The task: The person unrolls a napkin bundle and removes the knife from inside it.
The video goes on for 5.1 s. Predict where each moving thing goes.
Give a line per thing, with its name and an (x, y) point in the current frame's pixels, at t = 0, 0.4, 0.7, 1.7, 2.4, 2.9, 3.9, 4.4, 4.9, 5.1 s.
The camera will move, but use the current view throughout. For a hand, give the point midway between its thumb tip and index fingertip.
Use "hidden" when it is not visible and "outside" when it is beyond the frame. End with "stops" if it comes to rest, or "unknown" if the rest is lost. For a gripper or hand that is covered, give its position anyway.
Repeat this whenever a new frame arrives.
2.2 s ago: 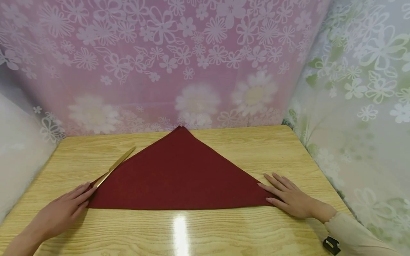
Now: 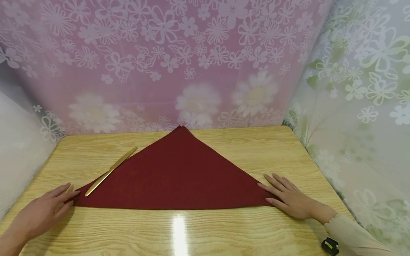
left hand: (83, 199) (83, 200) (82, 199) (76, 195) (73, 199) (72, 195) (69, 197) (72, 198) (78, 188) (82, 183)

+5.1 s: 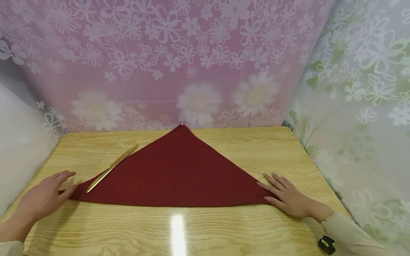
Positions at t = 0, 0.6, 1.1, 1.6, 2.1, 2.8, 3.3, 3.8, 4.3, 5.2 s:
gold table knife: (113, 166) (113, 166) (113, 166) (113, 166) (113, 167) (113, 167) (114, 167) (110, 160) (111, 157) (110, 156)
left hand: (84, 180) (98, 176) (106, 176) (107, 178) (106, 180) (105, 180) (107, 180) (102, 174) (104, 170) (104, 167)

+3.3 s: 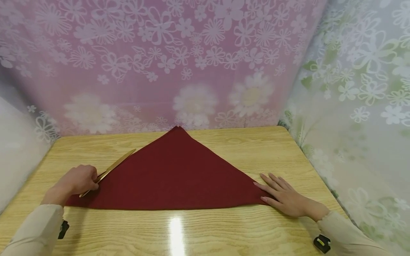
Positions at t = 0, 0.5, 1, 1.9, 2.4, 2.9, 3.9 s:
gold table knife: (109, 171) (105, 164) (105, 160) (104, 160) (106, 161) (107, 161) (103, 162)
left hand: (101, 184) (97, 179) (98, 174) stops

